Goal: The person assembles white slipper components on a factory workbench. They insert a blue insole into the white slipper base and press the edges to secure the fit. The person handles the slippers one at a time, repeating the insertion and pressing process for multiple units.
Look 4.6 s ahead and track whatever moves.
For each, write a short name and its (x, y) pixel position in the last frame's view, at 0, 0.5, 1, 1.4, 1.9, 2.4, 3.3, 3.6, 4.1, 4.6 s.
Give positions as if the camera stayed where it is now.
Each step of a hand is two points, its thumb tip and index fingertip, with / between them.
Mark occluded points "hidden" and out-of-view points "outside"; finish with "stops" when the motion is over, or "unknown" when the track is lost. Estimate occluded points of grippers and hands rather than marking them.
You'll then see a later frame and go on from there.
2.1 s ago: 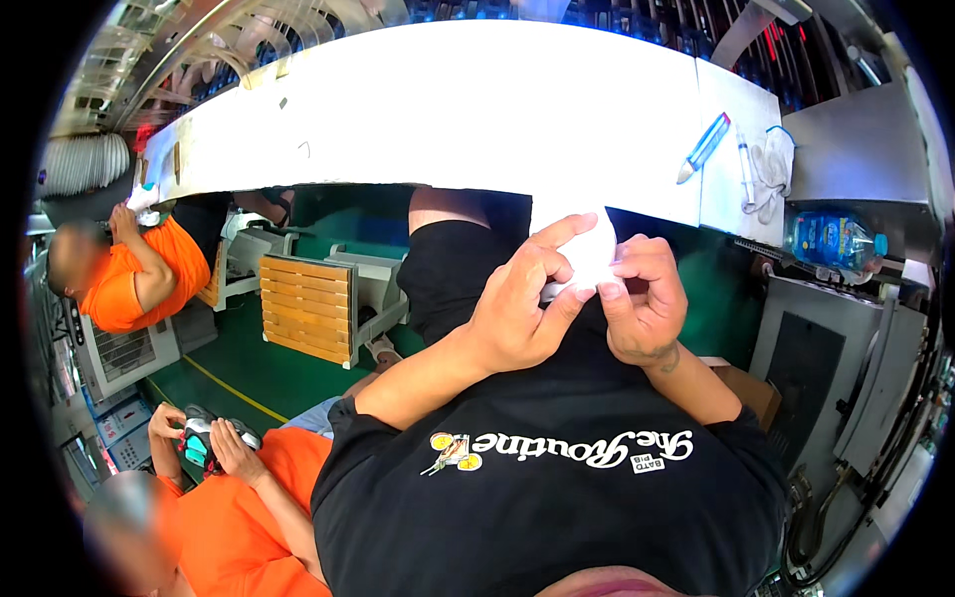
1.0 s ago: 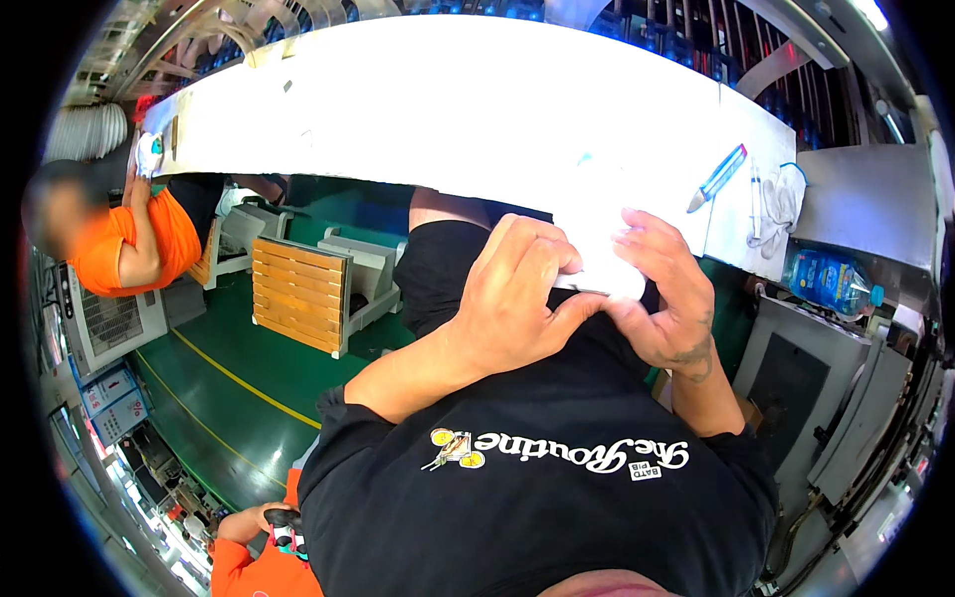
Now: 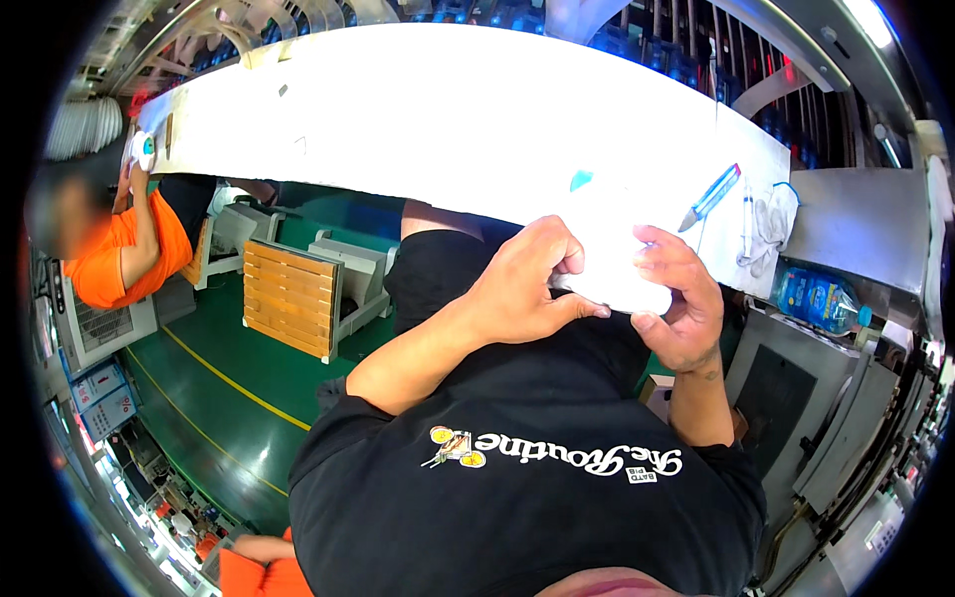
white shoe on blue last: (609, 246) (616, 244) (618, 244) (642, 267) (583, 260) (575, 242) (546, 206) (555, 201) (546, 200) (529, 195)
left hand: (597, 313)/(571, 270) (605, 294)/(577, 264) (600, 276)/(604, 202) (623, 288)/(660, 223) (584, 295)/(606, 224) (577, 317)/(581, 223) (533, 258)/(527, 193) (543, 246)/(534, 192) (540, 265)/(528, 191) (530, 235)/(515, 183)
right hand: (628, 311)/(644, 275) (626, 290)/(649, 258) (627, 308)/(647, 271) (635, 308)/(675, 247) (590, 297)/(622, 233) (555, 296)/(590, 288) (536, 268)/(566, 238) (548, 262)/(575, 226) (534, 263)/(576, 228) (517, 253)/(559, 217)

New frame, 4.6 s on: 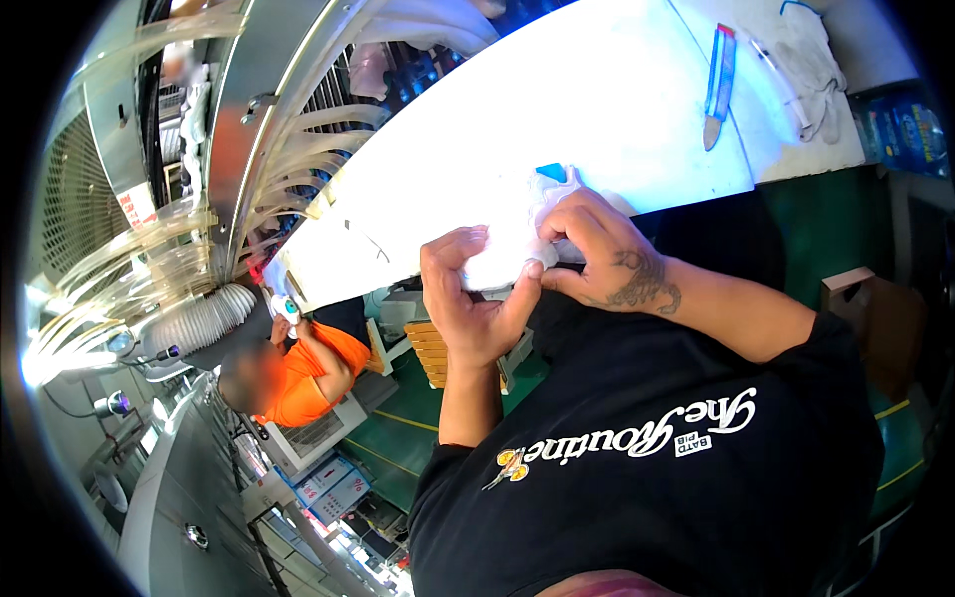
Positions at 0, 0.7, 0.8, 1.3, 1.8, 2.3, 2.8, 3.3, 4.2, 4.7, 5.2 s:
white shoe on blue last: (512, 231) (500, 216) (496, 210) (484, 199) (552, 223) (535, 241) (526, 279) (528, 273) (596, 276) (597, 270) (600, 256)
left hand: (534, 262)/(479, 241) (527, 251)/(465, 205) (523, 244)/(458, 203) (502, 208)/(440, 192) (521, 203)/(511, 172) (541, 277)/(503, 239) (528, 292)/(517, 252) (519, 280)/(523, 237) (605, 293)/(576, 256) (617, 312)/(585, 269) (620, 292)/(584, 249)
right hand: (542, 277)/(551, 232) (525, 253)/(537, 227) (526, 251)/(534, 222) (514, 222)/(523, 182) (524, 170)/(541, 172) (485, 138)/(507, 140) (455, 235)/(472, 224) (451, 221)/(474, 208) (631, 289)/(605, 243) (618, 302)/(613, 263) (618, 294)/(613, 232)

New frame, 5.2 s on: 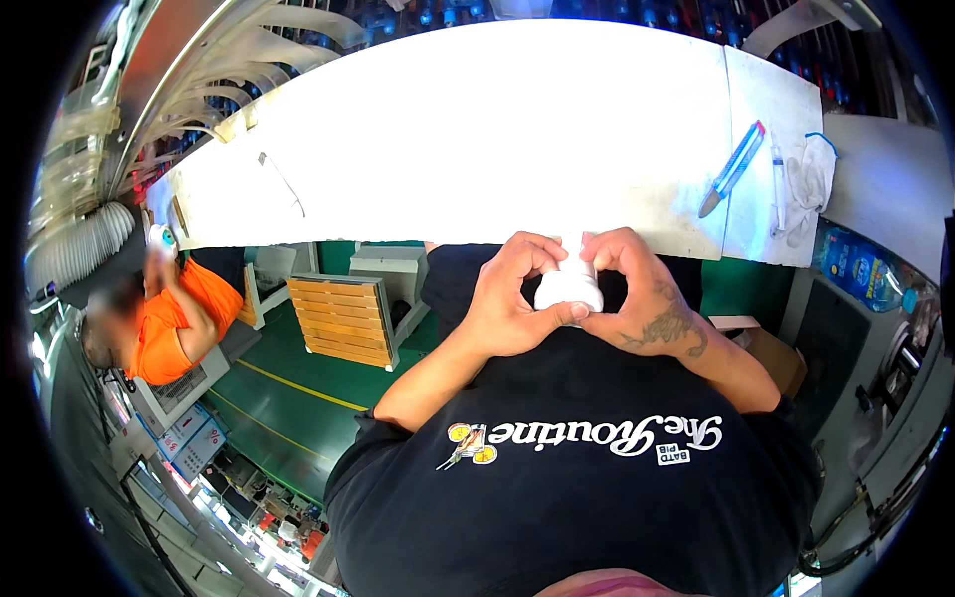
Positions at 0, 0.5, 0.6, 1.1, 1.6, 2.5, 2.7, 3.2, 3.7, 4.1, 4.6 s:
white shoe on blue last: (570, 276) (572, 310) (573, 334) (545, 292) (558, 287) (475, 287) (482, 285) (482, 281) (443, 255) (453, 244) (451, 246)
left hand: (582, 316)/(554, 265) (582, 359)/(571, 258) (581, 372)/(570, 281) (560, 324)/(537, 250) (571, 319)/(559, 249) (499, 335)/(470, 253) (504, 334)/(483, 257) (502, 318)/(492, 267) (456, 296)/(424, 250) (450, 288)/(425, 251) (453, 288)/(429, 254)
right hand: (577, 316)/(594, 260) (585, 352)/(593, 259) (589, 354)/(596, 282) (569, 333)/(534, 200) (556, 314)/(533, 210) (509, 303)/(505, 292) (513, 305)/(515, 297) (513, 296)/(516, 267) (483, 266)/(483, 256) (491, 271)/(484, 170) (485, 268)/(480, 173)

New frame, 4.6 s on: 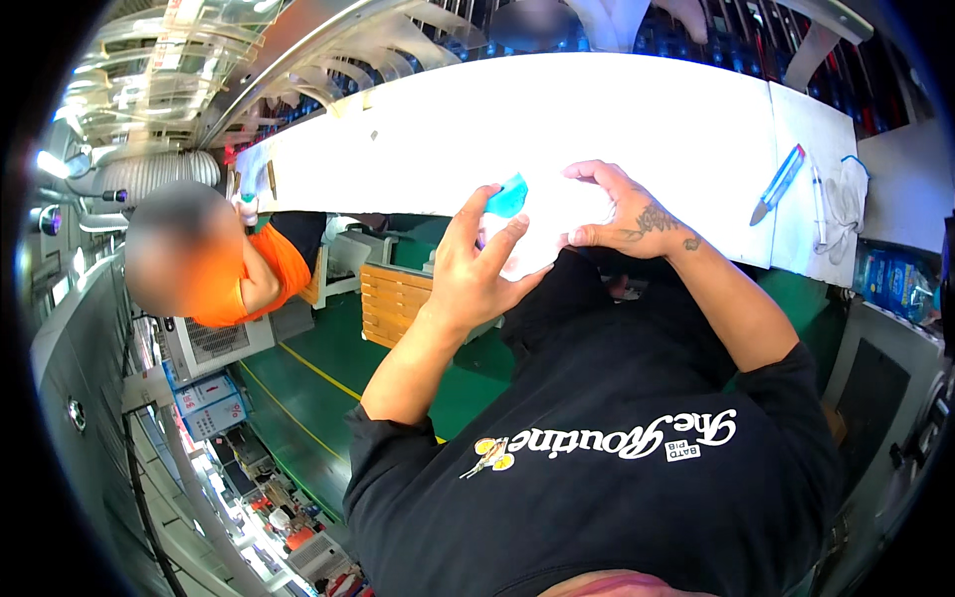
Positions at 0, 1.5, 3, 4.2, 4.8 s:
white shoe on blue last: (540, 221) (658, 174) (662, 198) (663, 215) (664, 214)
blue scraper tool with red end: (777, 184) (774, 176) (769, 204) (743, 167) (765, 172)
left hand: (535, 261)/(524, 216) (634, 204)/(642, 136) (622, 220)/(649, 173) (652, 232)/(656, 197) (662, 237)/(656, 200)
right hand: (567, 245)/(571, 170) (773, 160)/(805, 156) (759, 177)/(755, 182) (707, 126)/(722, 150) (751, 121)/(751, 145)

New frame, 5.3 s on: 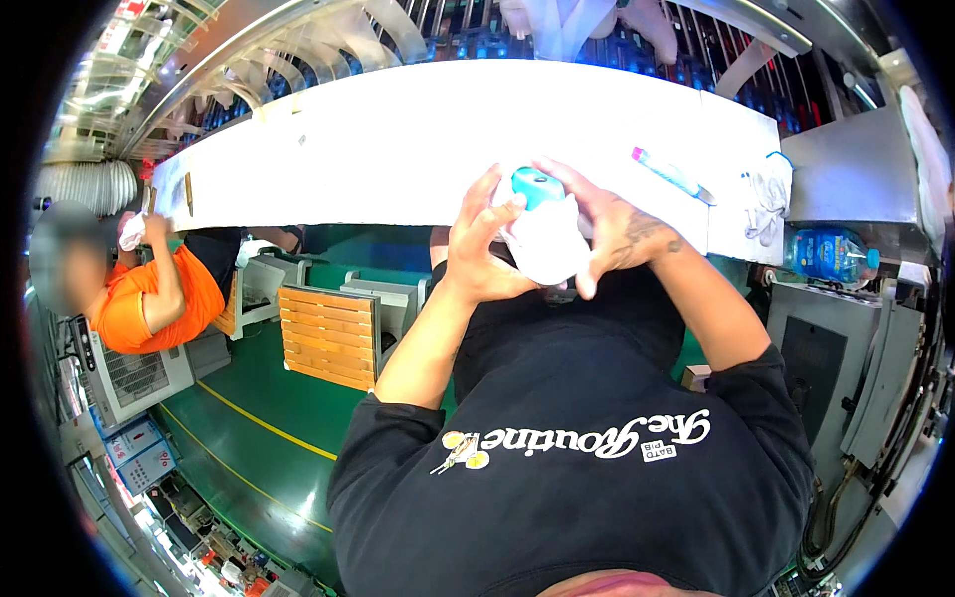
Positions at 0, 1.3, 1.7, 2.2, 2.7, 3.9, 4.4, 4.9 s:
white shoe on blue last: (545, 227) (571, 233) (591, 230) (600, 219) (608, 201) (614, 194) (606, 252) (584, 251)
left hand: (557, 267)/(526, 203) (574, 264)/(562, 216) (583, 248)/(577, 211) (585, 240)/(588, 203) (584, 249)/(571, 174) (584, 227)/(550, 162) (591, 309)/(597, 186) (562, 281)/(577, 182)
right hand: (579, 298)/(540, 159) (564, 280)/(562, 183) (588, 277)/(592, 193) (582, 264)/(593, 196) (602, 235)/(607, 195) (648, 203)/(632, 173) (616, 287)/(611, 166) (591, 290)/(584, 172)

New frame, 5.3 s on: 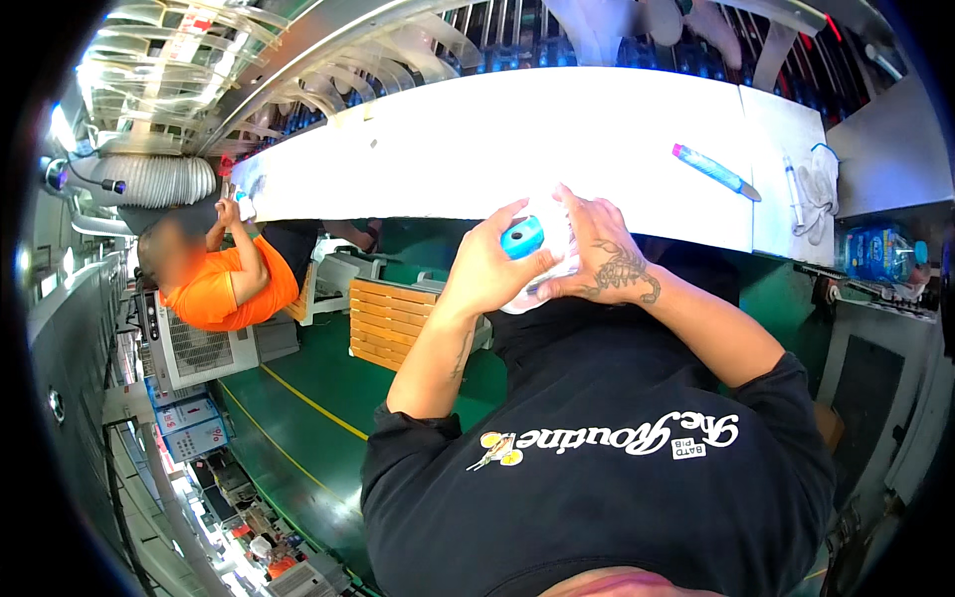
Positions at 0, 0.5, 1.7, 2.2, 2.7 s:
white shoe on blue last: (540, 251) (575, 185) (572, 195) (596, 224) (576, 238)
blue scraper tool with red end: (715, 172) (713, 173) (713, 182) (686, 151) (647, 181)
left hand: (540, 256)/(520, 210) (555, 186)/(532, 158) (584, 243)/(536, 165) (586, 276)/(584, 193) (591, 284)/(584, 200)
right hand: (544, 283)/(565, 184) (718, 200)/(731, 177) (632, 200)/(642, 136) (674, 148)/(666, 138) (678, 140)/(630, 174)

